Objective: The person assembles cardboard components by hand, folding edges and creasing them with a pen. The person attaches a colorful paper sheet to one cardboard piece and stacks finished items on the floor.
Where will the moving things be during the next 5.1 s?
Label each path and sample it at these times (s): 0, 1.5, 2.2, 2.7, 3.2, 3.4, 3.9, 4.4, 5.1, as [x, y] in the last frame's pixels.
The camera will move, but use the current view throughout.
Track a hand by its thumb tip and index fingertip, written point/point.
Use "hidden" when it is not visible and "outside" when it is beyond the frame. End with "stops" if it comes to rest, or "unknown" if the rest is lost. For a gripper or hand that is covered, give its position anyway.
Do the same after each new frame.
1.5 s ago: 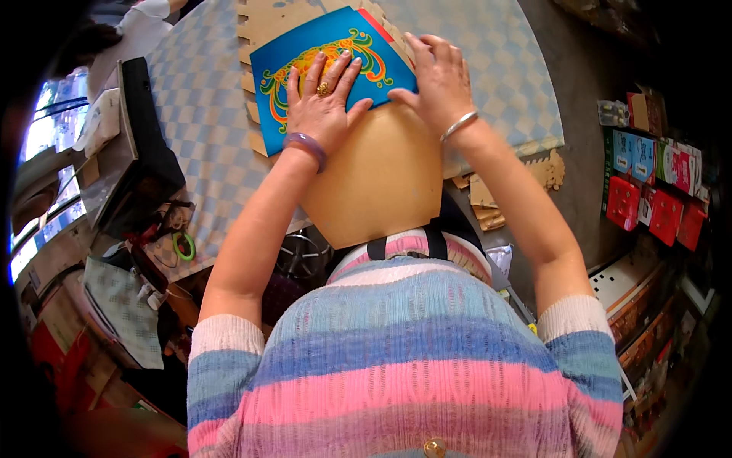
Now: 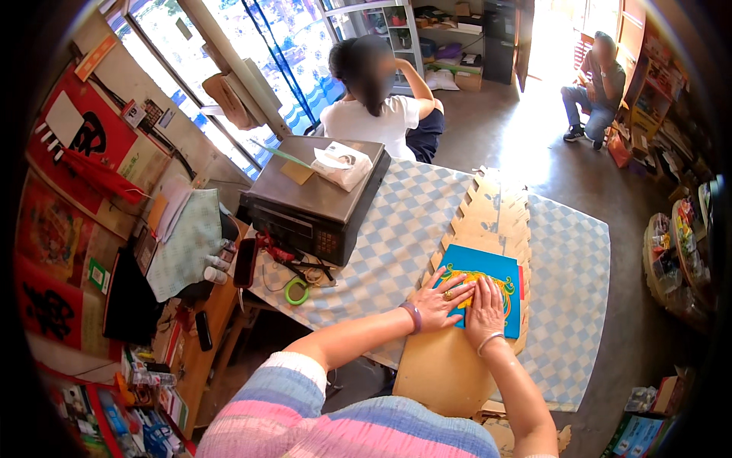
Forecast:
notched cardboard panel with blue printed flap and smudged back: [487, 261] [486, 258] [486, 251] [482, 301] [511, 329] [511, 324] [512, 316] [521, 326] [521, 322]
left hand: [460, 318]/[473, 289] [451, 308]/[460, 280] [422, 293]/[425, 270] [388, 277]/[400, 251] [447, 352]/[455, 347] [444, 355]/[453, 351] [452, 341]/[445, 332] [473, 355]/[494, 337] [468, 347]/[484, 332]
right hand: [470, 309]/[479, 283] [487, 320]/[487, 296] [521, 313]/[525, 309] [460, 386]/[451, 384] [482, 372]/[481, 370] [480, 370]/[479, 367] [478, 355]/[489, 353] [485, 360]/[503, 354] [471, 337]/[481, 320]

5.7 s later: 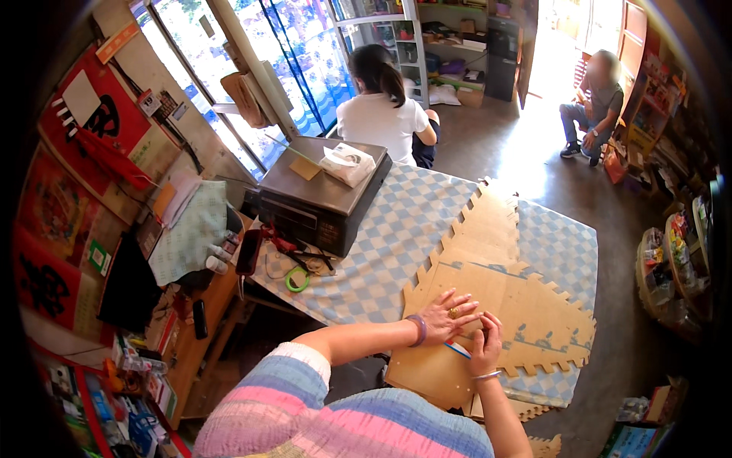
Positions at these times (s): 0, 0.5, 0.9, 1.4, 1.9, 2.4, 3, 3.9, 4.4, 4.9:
notched cardboard panel with blue printed flap and smudged back: [515, 311] [514, 312] [510, 314] [509, 317] [524, 331] [583, 437] outside [512, 447] stops
left hand: [460, 331]/[478, 315] [440, 333]/[441, 326] [450, 333]/[448, 329] [456, 332]/[452, 318] [461, 357]/[465, 350] [438, 353]/[450, 340] [425, 329]/[432, 314] [431, 349]/[437, 332] [436, 363]/[452, 344] [431, 370]/[448, 349]
right hand: [478, 331]/[482, 319] [483, 325]/[480, 321] [461, 354]/[457, 353] [478, 349]/[478, 346] [514, 373]/[511, 376] outside outside [537, 419]/[541, 412] [507, 347]/[506, 344] [513, 334]/[514, 326]

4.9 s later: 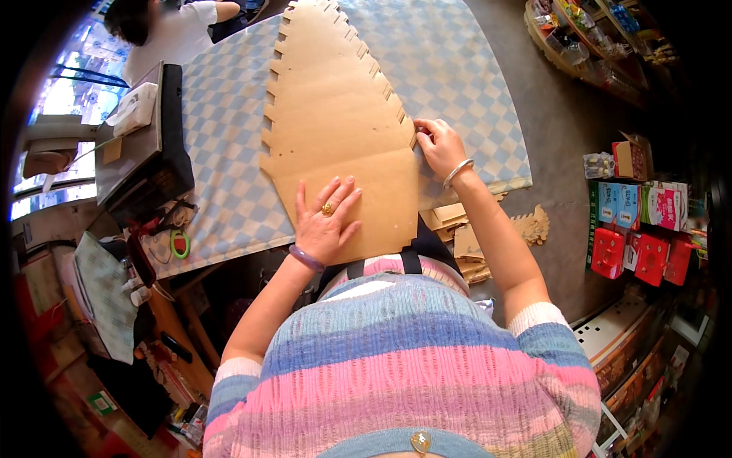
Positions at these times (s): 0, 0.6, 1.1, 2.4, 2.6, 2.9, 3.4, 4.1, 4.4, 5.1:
notched cardboard panel with blue printed flap: [339, 128] [339, 128] [343, 135] [352, 124] [355, 122] [352, 118] [350, 122] [351, 115] [350, 118] [345, 126]
left hand: [356, 224]/[357, 192] [354, 226]/[355, 194] [338, 212]/[329, 180] [273, 152]/[274, 125] [273, 153]/[275, 125] [271, 148]/[276, 123] [272, 144]/[277, 119] [287, 141]/[290, 126] [289, 143]/[289, 130] [286, 152]/[284, 146]
right hand: [421, 133]/[417, 124] [414, 128]/[411, 120] [409, 134]/[412, 125] [445, 138]/[434, 112] [445, 135]/[437, 110] [448, 134]/[438, 115] [449, 132]/[439, 112] [437, 130]/[433, 109] [434, 142]/[428, 119] [416, 155]/[403, 143]

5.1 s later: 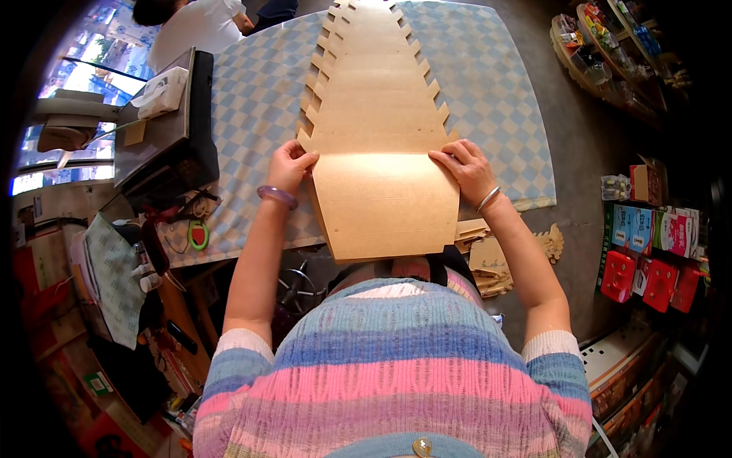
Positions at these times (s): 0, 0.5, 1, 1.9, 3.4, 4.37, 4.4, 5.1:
notched cardboard panel with blue printed flap: [377, 132] [375, 121] [374, 74] stops
left hand: [316, 152]/[314, 146] [327, 159]/[331, 148] [335, 140]/[317, 125] [336, 141]/[313, 121] [394, 136]/[389, 92] [368, 127]/[366, 95] [377, 127]/[373, 94] [354, 133]/[351, 101]
right hand: [446, 167]/[435, 154] [441, 159]/[437, 148] [435, 134]/[446, 130] [425, 124]/[447, 121] [405, 120]/[400, 105] [414, 112]/[415, 100] [410, 117]/[414, 101] [430, 108]/[441, 93]

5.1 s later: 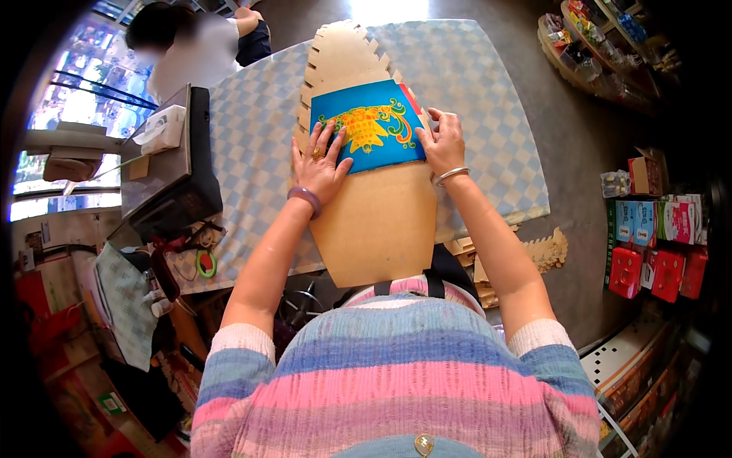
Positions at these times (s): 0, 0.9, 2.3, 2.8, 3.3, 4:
notched cardboard panel with blue printed flap: [357, 97] [333, 144] [440, 146] [431, 146] stops
left hand: [346, 160]/[341, 129] [238, 186]/[239, 149] [388, 195]/[393, 181] [410, 204]/[418, 174] [406, 211]/[416, 182] [405, 210]/[416, 178]
right hand: [418, 129]/[428, 113] [364, 249]/[356, 241] [415, 200]/[432, 183] [428, 211]/[434, 191] [430, 214]/[435, 193] [412, 210]/[419, 184]

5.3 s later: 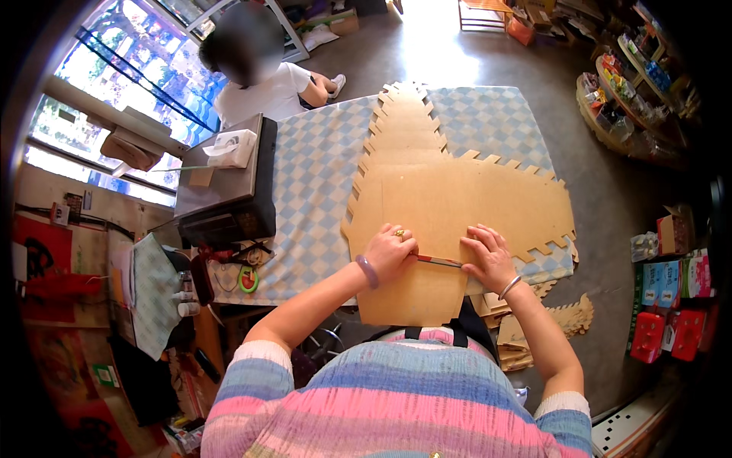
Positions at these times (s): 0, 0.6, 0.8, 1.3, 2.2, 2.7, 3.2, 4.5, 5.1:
notched cardboard panel with blue printed flap: [469, 212] [476, 211] [482, 203] [618, 278] [576, 336] [552, 334] stops
notched tan cardboard panel: [400, 149] [400, 149] [400, 149] [400, 149] [400, 149] [400, 149] [400, 149] [400, 149] [419, 216]
left hand: [414, 255]/[414, 252] [435, 256]/[415, 218] [438, 252]/[429, 237] [437, 279]/[439, 247] [404, 255]/[403, 230] [424, 259]/[420, 232] [437, 273]/[436, 243] unknown
right hand: [465, 266]/[467, 241] [463, 256]/[461, 252] [474, 258]/[475, 251] [632, 348]/[633, 344] [577, 361]/[579, 358] [525, 357]/[525, 357] [492, 246]/[490, 233] [475, 220]/[475, 215] [472, 215]/[467, 207]

